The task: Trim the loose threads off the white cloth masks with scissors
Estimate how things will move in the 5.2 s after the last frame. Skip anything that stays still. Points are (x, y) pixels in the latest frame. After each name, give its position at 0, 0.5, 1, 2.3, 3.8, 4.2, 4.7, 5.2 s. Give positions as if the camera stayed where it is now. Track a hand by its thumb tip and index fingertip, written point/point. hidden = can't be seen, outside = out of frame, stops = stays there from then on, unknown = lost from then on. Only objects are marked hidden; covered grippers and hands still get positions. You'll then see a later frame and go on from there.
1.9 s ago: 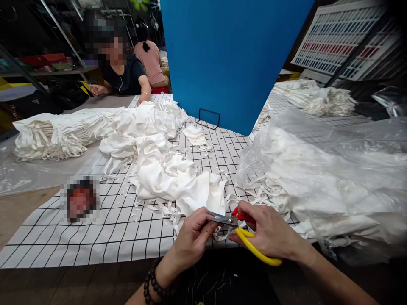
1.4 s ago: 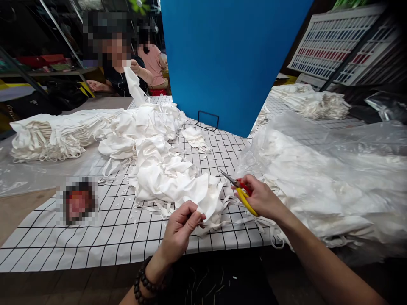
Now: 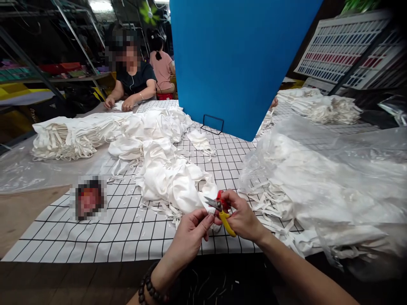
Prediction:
red and yellow scissors: (222, 209) (229, 207) (238, 223) (275, 195) (231, 200) (246, 207) (278, 219) (289, 241)
white cloth mask: (196, 195) (197, 194) (199, 195) (172, 173) stops
white cloth mask: hidden hidden hidden hidden (253, 190) (254, 189) (260, 198) (274, 196)
left hand: (218, 214)/(221, 220) (208, 210)/(214, 213) (212, 214)/(217, 219) (169, 145)/(169, 148) (200, 223)/(199, 223) (233, 208)/(236, 217) (250, 209)/(254, 218) (256, 216)/(262, 226)
right hand: (216, 215)/(222, 205) (218, 207)/(227, 202) (232, 228)/(241, 218) (261, 197)/(272, 196) (232, 202)/(232, 195) (246, 207)/(246, 201) (268, 215)/(277, 210) (277, 246)/(288, 233)

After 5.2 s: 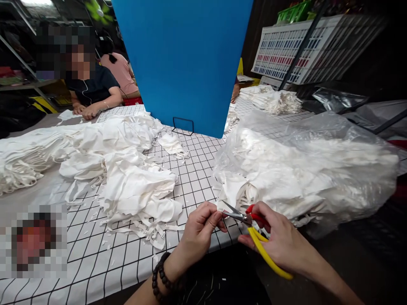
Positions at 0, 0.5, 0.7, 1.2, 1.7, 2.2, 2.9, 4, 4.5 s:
red and yellow scissors: (253, 228) (244, 228) (243, 229) (242, 231) (234, 185) (210, 229) (210, 214) (222, 226) (221, 227)
white cloth mask: (234, 190) (232, 191) (231, 192) (232, 192) (207, 196) (195, 194) (185, 201) stops
left hand: (220, 213)/(227, 222) (220, 218)/(227, 226) (219, 218)/(225, 228) (219, 220)/(225, 228) (172, 195)/(178, 198) (183, 216)/(188, 227) (199, 220)/(204, 226) (200, 219)/(205, 228) (200, 222)/(206, 230)
right hand: (244, 235)/(252, 220) (235, 235)/(245, 222) (234, 233)/(245, 224) (234, 234)/(248, 229) (239, 187)/(239, 182) (219, 222)/(215, 224) (200, 216)/(210, 207) (217, 233)/(223, 221) (214, 237)/(224, 222)

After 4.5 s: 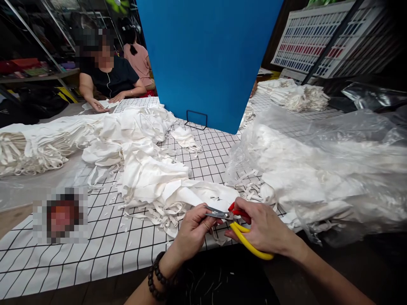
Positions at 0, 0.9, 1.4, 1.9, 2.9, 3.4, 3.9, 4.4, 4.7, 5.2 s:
red and yellow scissors: (237, 223) (264, 192) (276, 191) (322, 198) (259, 182) (268, 186) (271, 228) (243, 195) (239, 198) (260, 215)
white cloth mask: (200, 193) (164, 173) stops
white cloth mask: hidden hidden hidden (274, 183) (220, 196) (218, 196) (217, 198) (208, 200) stops
left hand: (216, 216)/(222, 224) (166, 152)/(159, 154) (246, 196)/(247, 198) (269, 168)/(263, 177) (251, 209)/(254, 213) (247, 193)/(252, 198) (238, 194)/(240, 197) (228, 207)/(230, 210) (227, 206)/(229, 213) (226, 204)/(230, 209)
right hand: (230, 232)/(240, 218) (261, 194)/(264, 193) (276, 195)/(281, 191) (314, 199)/(323, 195) (259, 186)/(259, 178) (268, 189)/(269, 182) (260, 224)/(258, 212) (235, 198)/(241, 190) (231, 201)/(238, 192) (247, 218)/(256, 208)

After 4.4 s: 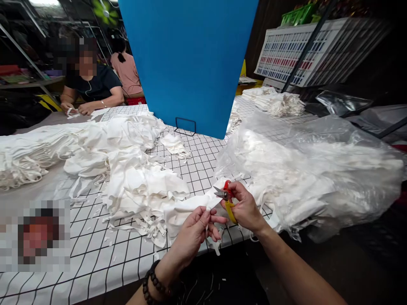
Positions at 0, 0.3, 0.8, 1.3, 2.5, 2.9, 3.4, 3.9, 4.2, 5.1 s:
red and yellow scissors: (227, 199) (224, 202) (243, 217) (238, 225) (244, 218) (222, 193) (215, 204) (227, 172) (220, 196) (184, 216)
white cloth mask: (194, 206) (191, 207) (193, 205) (192, 205) (193, 207) (203, 216) (208, 226) (200, 202) (199, 216) (202, 214)
left hand: (212, 211)/(215, 215) (211, 211)/(214, 217) (210, 209)/(215, 213) (214, 214)/(218, 222) (210, 217)/(215, 226) (240, 266)/(249, 272) (200, 207)/(193, 211) (182, 214)/(187, 209) (176, 230)/(175, 225) (172, 228)/(174, 234)
right hand: (220, 202)/(225, 194) (217, 205)/(223, 196) (231, 221)/(239, 211) (231, 232)/(235, 218) (234, 219)/(246, 213) (224, 198)/(231, 194) (217, 209)/(220, 203) (225, 177)/(229, 171) (215, 202)/(219, 195) (187, 219)/(188, 212)

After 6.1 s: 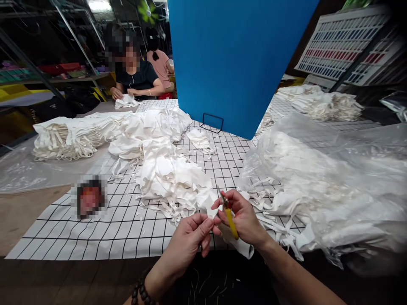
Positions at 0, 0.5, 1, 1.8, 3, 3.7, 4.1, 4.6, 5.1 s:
red and yellow scissors: (228, 213) (237, 209) (242, 229) (241, 231) (303, 209) (263, 185) (237, 192) (227, 217) (272, 228)
white cloth mask: (229, 222) (231, 223) (224, 205) (225, 204) (181, 167) stops
white cloth mask: hidden hidden hidden hidden (280, 198) (240, 185) (222, 201) (251, 196) (260, 195)
left hand: (214, 217)/(219, 226) (214, 213)/(219, 222) (217, 217)/(220, 229) (223, 221)/(224, 232) (265, 213)/(262, 208) (215, 180)/(211, 183) (208, 203)/(207, 211) (211, 217)/(206, 223) (238, 205)/(239, 216)
right hand: (216, 212)/(224, 203) (225, 213)/(233, 205) (234, 239)/(241, 223) (232, 238)/(245, 228) (292, 207)/(300, 206) (254, 187)/(259, 180) (234, 196)/(236, 190) (231, 217)/(228, 212) (258, 218)/(265, 213)

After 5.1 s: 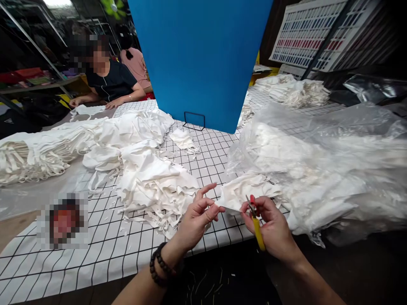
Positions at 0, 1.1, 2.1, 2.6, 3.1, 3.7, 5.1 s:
red and yellow scissors: (255, 222) (262, 233) (270, 233) (241, 188) (218, 203) (222, 205) (234, 197)
white cloth mask: (240, 191) (248, 191) (246, 194) (204, 201) (194, 201) (199, 224) (173, 196)
left hand: (219, 206)/(222, 217) (236, 214)/(240, 222) (229, 213)/(232, 222) (163, 191)/(163, 201) (159, 198)/(158, 208) (176, 209)/(170, 199) (138, 168)/(131, 173)
right hand: (242, 215)/(248, 208) (251, 232)/(264, 227) (255, 229)/(270, 226) (241, 190)/(243, 185) (222, 204)/(219, 201) (223, 207)/(221, 200) (229, 203)/(234, 197)

